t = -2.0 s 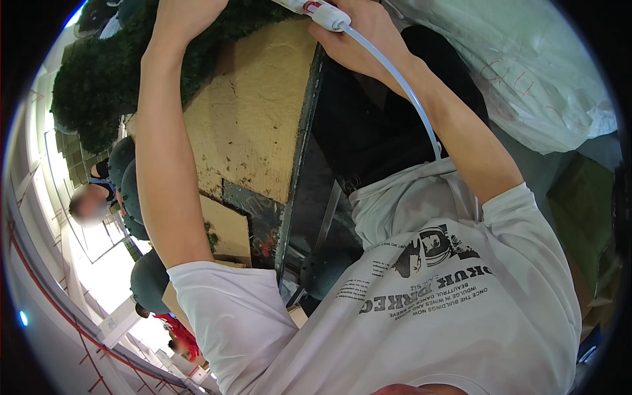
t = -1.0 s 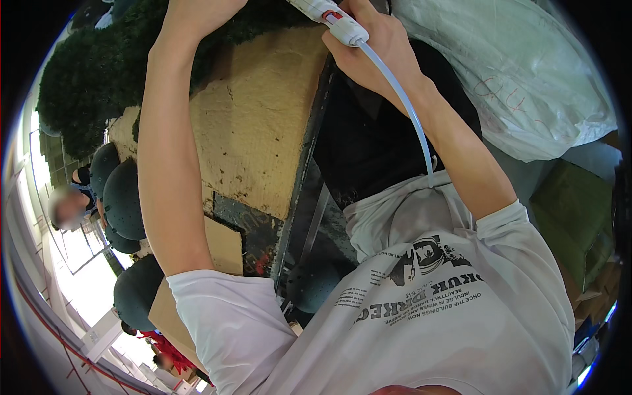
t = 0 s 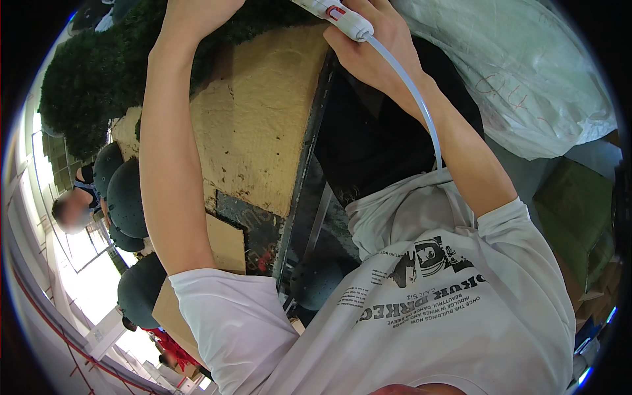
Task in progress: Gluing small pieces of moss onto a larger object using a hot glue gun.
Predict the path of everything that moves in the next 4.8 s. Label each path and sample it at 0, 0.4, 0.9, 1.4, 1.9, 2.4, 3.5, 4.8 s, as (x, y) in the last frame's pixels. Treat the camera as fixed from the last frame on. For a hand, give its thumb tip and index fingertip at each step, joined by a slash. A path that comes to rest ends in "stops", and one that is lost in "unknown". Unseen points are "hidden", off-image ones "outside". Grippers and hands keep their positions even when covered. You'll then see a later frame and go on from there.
white hot glue gun: (337, 15) (337, 15) (337, 15) (338, 15) (335, 16) (318, 98) (250, 136) (250, 136)
right hand: (334, 29)/(345, 21) (333, 28)/(348, 22) (333, 29)/(348, 24) (335, 30)/(348, 26) (333, 31)/(346, 26) (323, 100)/(325, 76) (281, 109)/(269, 97) (282, 186)/(255, 168)

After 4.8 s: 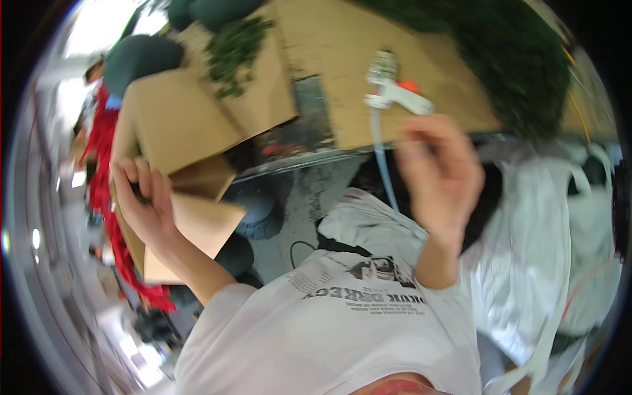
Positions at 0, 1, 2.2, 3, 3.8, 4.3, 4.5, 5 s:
small green moss sprig: (139, 193) (485, 197) hidden (355, 96) (462, 178) (467, 178) (462, 179) (485, 153)
small green moss sprig: hidden (451, 174) hidden hidden (437, 167) (442, 161) (439, 157) (469, 115)
left hand: (117, 157)/(135, 172) (475, 185)/(480, 175) (241, 65)/(232, 71) (343, 93)/(358, 89) (450, 180)/(464, 164) (464, 170)/(463, 166) (461, 164)/(457, 161) (491, 133)/(486, 119)
right hand: (405, 150)/(412, 126) (482, 202)/(483, 198) (430, 180)/(429, 175) (416, 166)/(420, 148) (475, 177)/(471, 174) (482, 176)/(476, 170) (485, 175)/(480, 168) (484, 158)/(484, 148)

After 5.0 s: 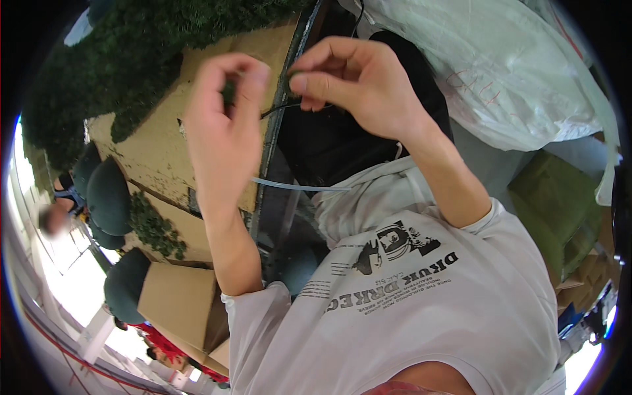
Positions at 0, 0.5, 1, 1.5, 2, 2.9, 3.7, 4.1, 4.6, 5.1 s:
small green moss sprig: (294, 74) outside outside outside outside outside outside outside outside hidden
left hand: (262, 64)/(247, 64) outside outside outside outside unknown
right hand: (296, 81)/(292, 72) outside/(247, 2) outside outside outside outside outside outside/(260, 5) outside/(269, 2) (263, 30)/(253, 35)

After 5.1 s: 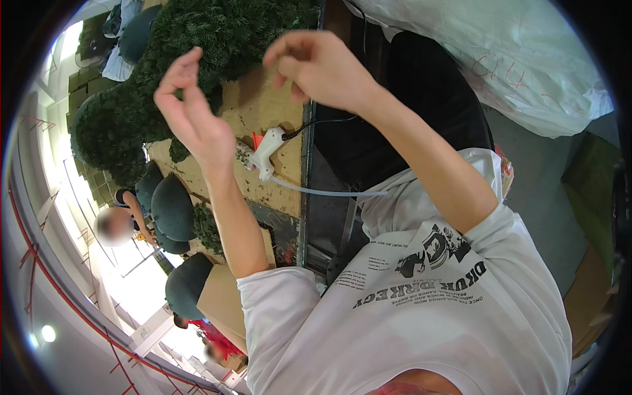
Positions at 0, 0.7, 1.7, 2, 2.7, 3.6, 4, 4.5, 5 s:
white hot glue gun: (263, 155) hidden (324, 102) (406, 8) (339, 0) (332, 5) (328, 10) (380, 4) (355, 10)
left hand: (205, 76)/(194, 68) (280, 122)/(260, 103) (226, 150)/(216, 134) (298, 56)/(270, 36) (293, 65)/(263, 35) (284, 63)/(248, 36) (274, 71)/(250, 45) (282, 61)/(249, 34) (292, 65)/(261, 34)
right hand: (275, 62)/(270, 67) (276, 93)/(270, 102) (337, 103)/(313, 88) (420, 34)/(401, 26) (365, 21)/(349, 20) (341, 13)/(316, 5) (339, 19)/(315, 9) (399, 30)/(371, 26) (363, 29)/(345, 21)

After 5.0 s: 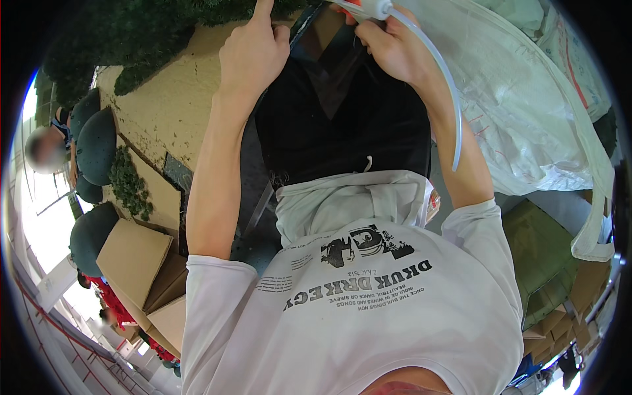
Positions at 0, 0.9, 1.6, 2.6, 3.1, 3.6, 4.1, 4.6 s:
white hot glue gun: (365, 7) (366, 12) (300, 10) (303, 16) (301, 16) (298, 16) (288, 21) (189, 143)
left hand: (273, 32)/outside (253, 34)/outside (254, 34)/outside (257, 38)/outside (258, 37)/outside (257, 38)/outside (257, 38)/outside (111, 170)/(113, 161)
right hand: (361, 26)/(348, 13) (358, 25)/(347, 13) (323, 24)/(323, 3) (334, 21)/(329, 3) (330, 20)/(337, 8) (331, 16)/(337, 7) (326, 27)/(329, 16) (215, 142)/(205, 124)

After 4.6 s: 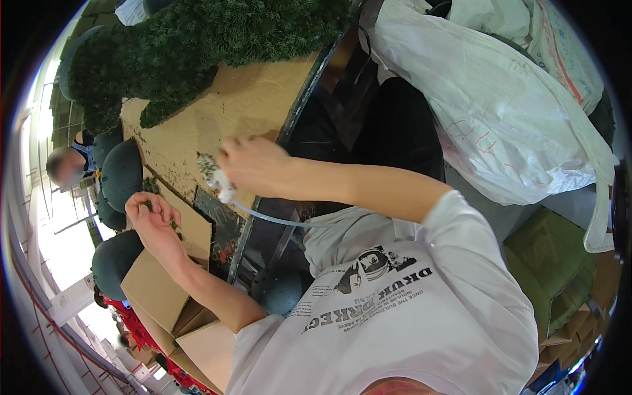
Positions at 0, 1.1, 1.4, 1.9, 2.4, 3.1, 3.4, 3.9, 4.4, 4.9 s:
small green moss sprig: (147, 205) (273, 99) (290, 66) (284, 31) (285, 32) (283, 29) stops
left hand: (146, 199)/(147, 190) (271, 122)/(261, 102) (241, 41)/(228, 9) (275, 10)/outside outside outside outside outside outside outside
right hand: (245, 177)/(235, 160) (275, 99)/(277, 96) (292, 63)/(299, 66) (291, 29)/(292, 34) (297, 31)/(299, 31) (300, 31)/(302, 30) (301, 32)/(304, 32) (301, 31)/(309, 35) (295, 31)/(308, 30) (291, 32)/(307, 30)

